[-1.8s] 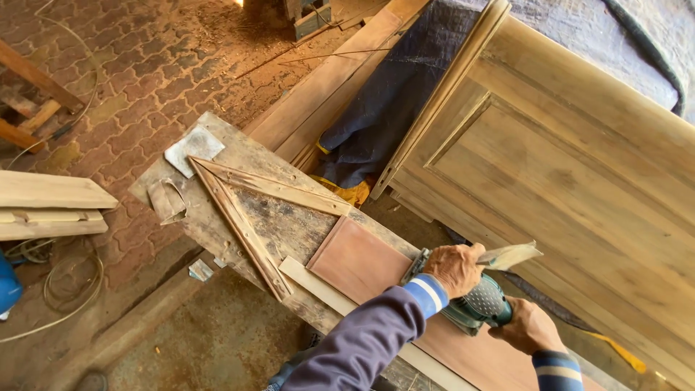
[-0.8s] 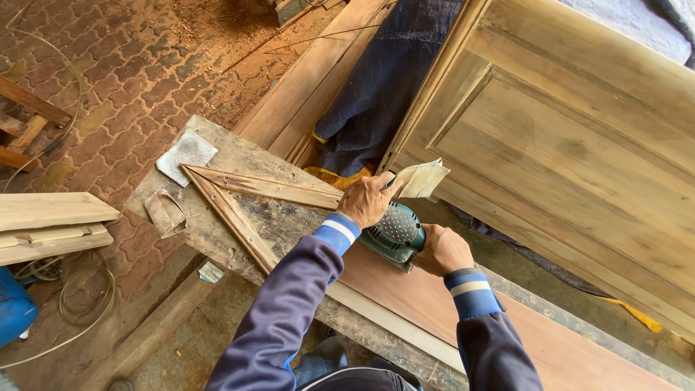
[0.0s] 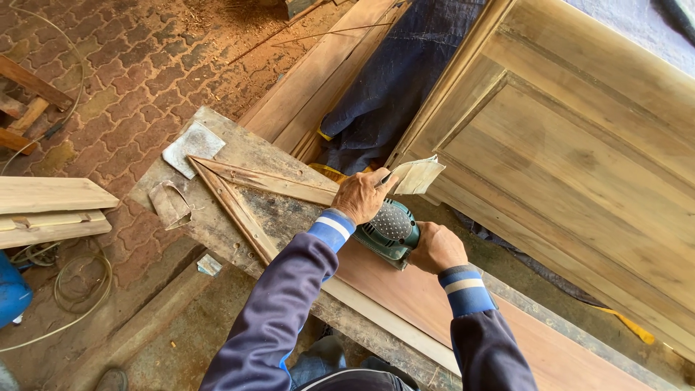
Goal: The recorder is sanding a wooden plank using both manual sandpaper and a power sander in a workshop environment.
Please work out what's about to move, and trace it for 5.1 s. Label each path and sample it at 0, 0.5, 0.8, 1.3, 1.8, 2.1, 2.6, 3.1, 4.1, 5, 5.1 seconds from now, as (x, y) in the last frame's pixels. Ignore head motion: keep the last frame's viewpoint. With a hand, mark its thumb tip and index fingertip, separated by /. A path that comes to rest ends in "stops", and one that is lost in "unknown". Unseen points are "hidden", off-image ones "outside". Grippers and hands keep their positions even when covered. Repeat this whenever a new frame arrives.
green power sander: (389, 228) (368, 239) (383, 237) (440, 259) (503, 299) (483, 285) (418, 242) (396, 226) (378, 230) (387, 224) (383, 228)
folded sandpaper sheet: (416, 176) (390, 186) (408, 182) (474, 204) (539, 249) (519, 231) (449, 185) (430, 170) (406, 176) (416, 167) (409, 171)
left hand: (381, 185)/(395, 174) (369, 190)/(361, 191) (375, 190)/(384, 179) (443, 208)/(447, 203) (504, 257)/(498, 251) (487, 238)/(481, 238) (425, 190)/(417, 191) (398, 177)/(408, 168) (372, 185)/(386, 175) (383, 177)/(395, 165) (377, 180)/(388, 170)
right hand: (404, 254)/(408, 237) (389, 262)/(391, 246) (401, 261)/(402, 242) (457, 287)/(459, 267) (518, 329)/(523, 313) (501, 315)/(503, 296) (436, 268)/(438, 249) (411, 251)/(417, 237) (396, 253)/(397, 239) (403, 249)/(408, 235) (399, 251)/(401, 235)

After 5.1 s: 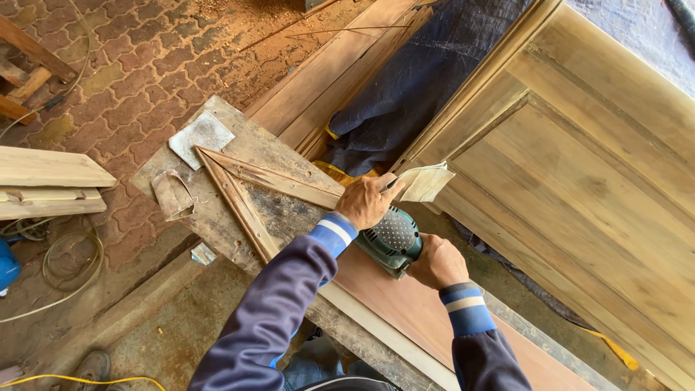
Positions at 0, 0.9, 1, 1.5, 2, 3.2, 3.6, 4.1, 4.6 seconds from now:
green power sander: (391, 238) (506, 319) (527, 336) (552, 360) (474, 303) (410, 269) (464, 319) (410, 283) (382, 278)
folded sandpaper sheet: (424, 182) (549, 268) (569, 283) (594, 312) (509, 245) (436, 205) (496, 259) (437, 218) (407, 211)
left hand: (390, 189)/(402, 179) (514, 276)/(504, 274) (532, 295)/(523, 293) (554, 326)/(548, 321) (477, 254)/(470, 253) (401, 218)/(410, 204) (462, 269)/(454, 269) (408, 231)/(408, 225) (374, 225)/(382, 210)
right hand: (406, 263)/(409, 246) (520, 349)/(526, 333) (537, 363)/(546, 347) (562, 388)/(565, 368) (492, 332)/(496, 314) (428, 295)/(431, 279) (480, 346)/(486, 332) (431, 312)/(436, 298) (400, 306)/(407, 290)

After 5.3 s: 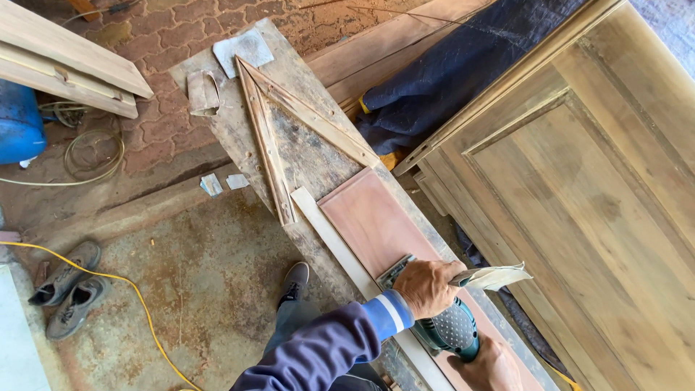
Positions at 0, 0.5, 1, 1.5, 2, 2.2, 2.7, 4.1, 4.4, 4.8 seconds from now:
green power sander: (446, 325) (415, 296) (352, 220) (348, 221) (448, 339) outside outside (541, 387) (532, 373) (516, 348)
folded sandpaper sheet: (497, 277) (464, 246) (395, 167) (387, 167) (500, 293) (563, 363) outside (606, 349) (594, 333) (573, 304)
left hand: (461, 282)/(457, 274) (427, 252)/(432, 242) (359, 171)/(371, 161) (357, 174)/(369, 162) (468, 291)/(467, 285) (524, 359)/(518, 356) outside (569, 348)/(561, 339) (560, 329)/(550, 323) (540, 303)/(531, 297)
right hand: (451, 359)/(460, 343) (423, 331)/(435, 317) (358, 247)/(373, 241) (353, 252)/(368, 238) (453, 373)/(466, 358) outside outside outside outside/(540, 385) (520, 379)/(527, 361)

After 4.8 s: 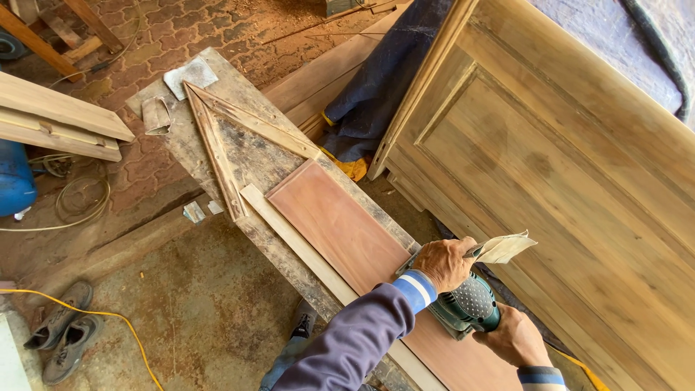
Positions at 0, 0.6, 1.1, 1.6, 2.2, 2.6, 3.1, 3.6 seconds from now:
green power sander: (465, 303) (423, 268) (388, 238) (356, 208) (322, 170) (323, 172) (325, 166) (313, 163)
folded sandpaper sheet: (504, 248) (455, 210) (418, 180) (386, 152) (349, 114) (351, 119) (358, 113) (339, 107)
left hand: (475, 253)/(468, 250) (433, 214)/(425, 215) (393, 187)/(396, 183) (364, 157)/(363, 157) (326, 118)/(329, 117) (324, 125)/(334, 118) (328, 122)/(340, 112) (315, 117)/(322, 109)
right hand: (476, 334)/(483, 318) (436, 298)/(443, 280) (400, 266)/(410, 252) (367, 234)/(378, 222) (335, 194)/(343, 182) (335, 197)/(345, 187) (333, 190)/(346, 182) (323, 186)/(331, 174)

